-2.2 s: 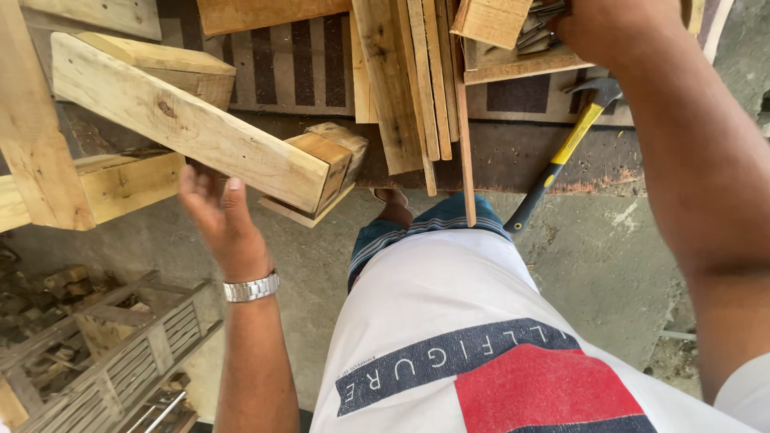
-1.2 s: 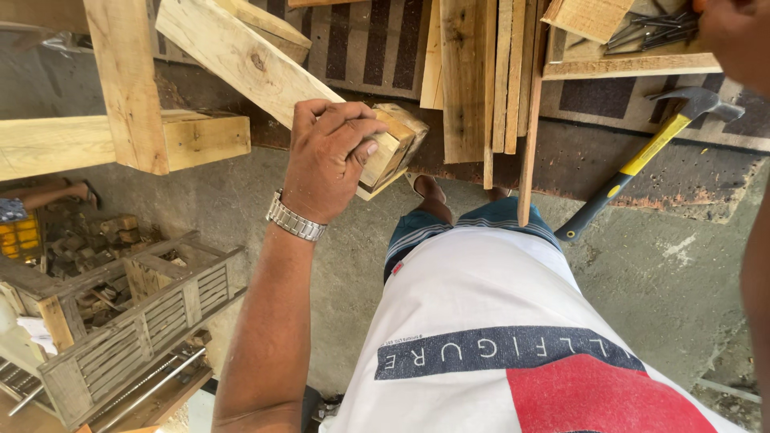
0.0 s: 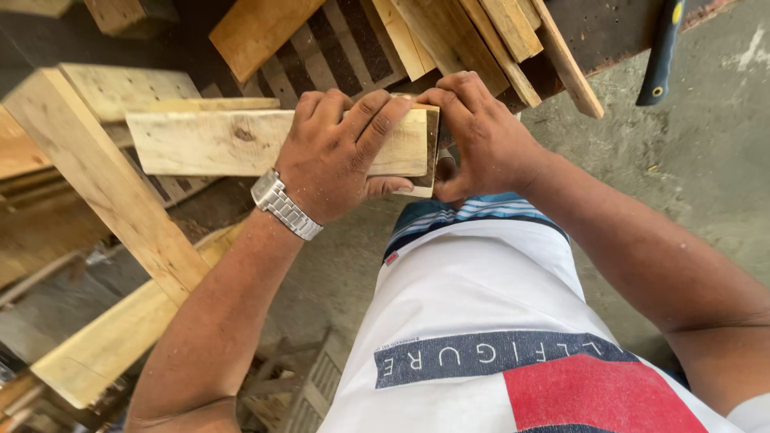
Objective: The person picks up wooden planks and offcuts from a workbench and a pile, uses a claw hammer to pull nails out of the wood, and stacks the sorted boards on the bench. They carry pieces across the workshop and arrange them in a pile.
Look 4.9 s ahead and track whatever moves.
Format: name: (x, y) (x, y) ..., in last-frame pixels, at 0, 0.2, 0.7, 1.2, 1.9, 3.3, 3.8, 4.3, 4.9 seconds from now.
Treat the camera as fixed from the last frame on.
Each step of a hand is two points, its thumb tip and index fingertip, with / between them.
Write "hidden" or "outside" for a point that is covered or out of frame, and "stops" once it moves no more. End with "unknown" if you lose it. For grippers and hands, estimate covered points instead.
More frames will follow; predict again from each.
claw hammer with yellow and black handle: (665, 42) (665, 42) (665, 42) (665, 42) (665, 42) (665, 42) (665, 42) outside (512, 171)
small metal nail: hidden hidden hidden hidden hidden hidden (385, 93) (396, 139) (405, 134)
left hand: (415, 199)/(402, 98) (415, 195)/(402, 99) (416, 195)/(409, 101) (418, 194)/(408, 102) (419, 195)/(409, 104) (400, 157)/(387, 93) (378, 127)/(377, 102) (398, 147)/(397, 135) (401, 142)/(406, 134)
right hand: (438, 180)/(423, 97) (441, 183)/(422, 97) (442, 185)/(423, 95) (438, 188)/(421, 96) (440, 188)/(420, 96) (453, 141)/(428, 77) (423, 80)/(418, 63) outside (522, 178)/(513, 186)

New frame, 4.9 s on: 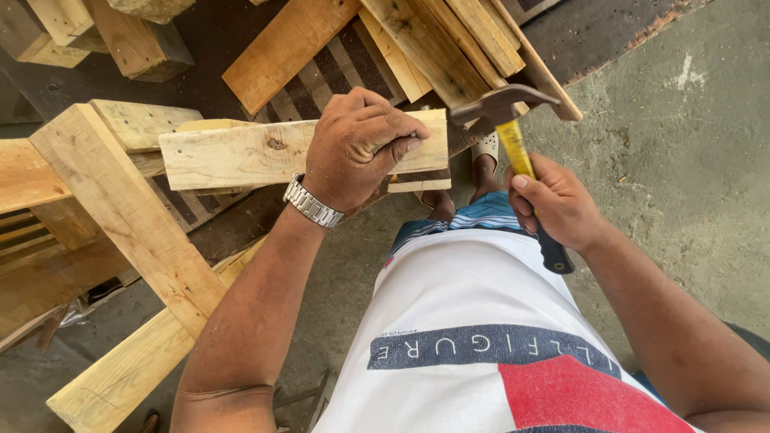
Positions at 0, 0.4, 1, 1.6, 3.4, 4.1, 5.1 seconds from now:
pale wooden plank assembly with end blocks: (304, 152) (299, 151) (299, 143) (300, 141) (300, 134) stops
claw hammer with yellow and black handle: (520, 162) (536, 157) (526, 162) (571, 145) outside (600, 92) (521, 145)
left hand: (418, 143)/(422, 135) (423, 138)/(426, 132) (431, 137)/(434, 129) (396, 107)/(414, 89) (391, 88)/(388, 68) (393, 84)/(393, 72) (389, 88)/(384, 77)
right hand: (523, 177)/(515, 186) (554, 193)/(546, 172) (567, 200)/(567, 188) (587, 201)/(579, 177) outside/(721, 151) (600, 165)/(590, 165) (537, 172)/(552, 164)

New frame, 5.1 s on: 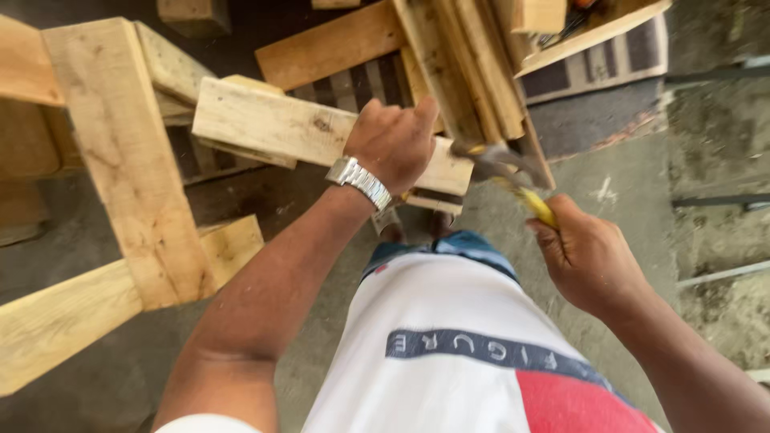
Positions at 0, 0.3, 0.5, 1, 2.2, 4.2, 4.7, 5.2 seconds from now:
pale wooden plank assembly with end blocks: (333, 137) (334, 136) (337, 151) (326, 160) (341, 175) (300, 185) (338, 120) (353, 101)
claw hammer with yellow and black handle: (529, 198) (564, 189) (647, 164) (615, 106) stops
reddish-brown short plank: (328, 46) (328, 46) (328, 46) (328, 46) (328, 46) hidden hidden outside
left hand: (425, 124)/(425, 113) (421, 138)/(423, 117) (361, 183)/(366, 103) (331, 181)/(341, 127) (371, 161)/(301, 155) (332, 167)/(239, 162) (360, 79)/(271, 52) (372, 81)/(289, 42)
right hand: (533, 224)/(543, 222) (566, 223)/(567, 220) (623, 188)/(629, 184) (578, 150)/(604, 104) (580, 131)/(604, 98) outside unknown

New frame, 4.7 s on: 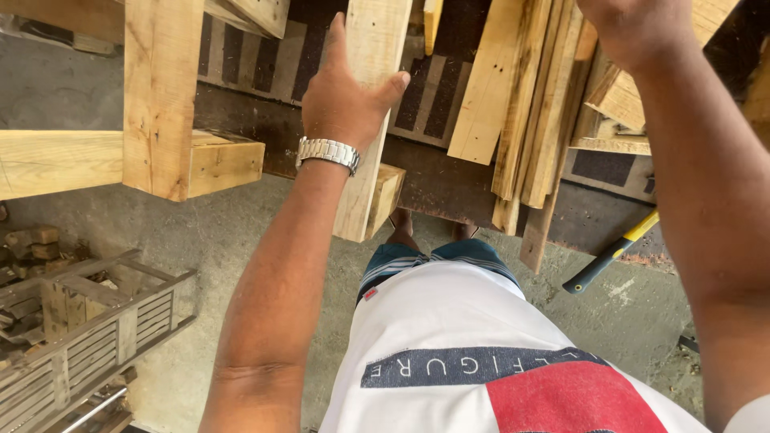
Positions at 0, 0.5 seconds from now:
pale wooden plank assembly with end blocks: (367, 108) (389, 97)
left hand: (406, 80)/(334, 13) (417, 87)/(353, 13)

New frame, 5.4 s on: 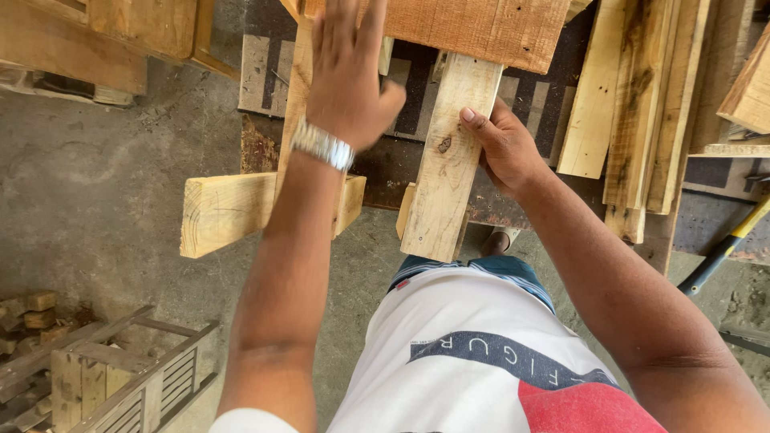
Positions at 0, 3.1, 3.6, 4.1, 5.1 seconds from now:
pale wooden plank assembly with end blocks: (452, 154) (453, 136) (453, 134) (455, 135) (462, 127)
reddish-brown short plank: (439, 22) hidden (464, 32) (459, 32) hidden
left hand: (389, 75)/outside (473, 185)/(419, 114) (472, 182)/(421, 111) (470, 184)/(420, 113) (478, 172)/(430, 112)

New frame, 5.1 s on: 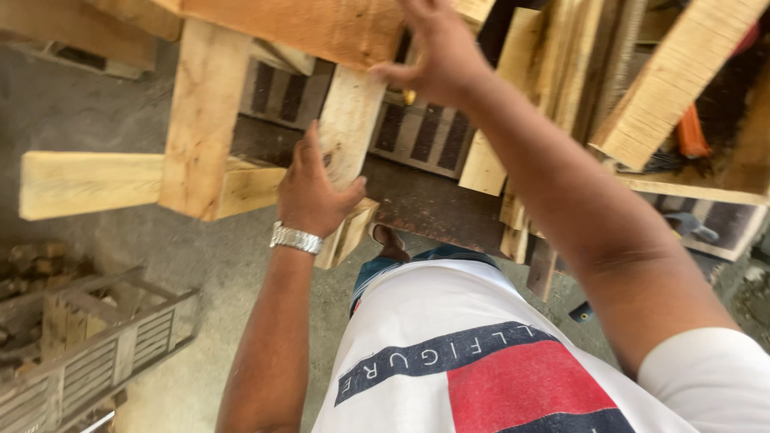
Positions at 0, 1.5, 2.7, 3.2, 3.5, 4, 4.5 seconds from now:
pale wooden plank assembly with end blocks: (345, 138) (347, 115) (333, 146) stops
wide yellowish board with nail holes: hidden hidden (596, 140) (397, 167) (334, 176) (259, 162) (217, 148)
left hand: (361, 183)/(310, 120) (363, 173)/(301, 114) (246, 115)/(194, 67) (253, 121)/(205, 69) (252, 120)/(210, 73) (250, 115)/(216, 75) (229, 111)/(215, 84)

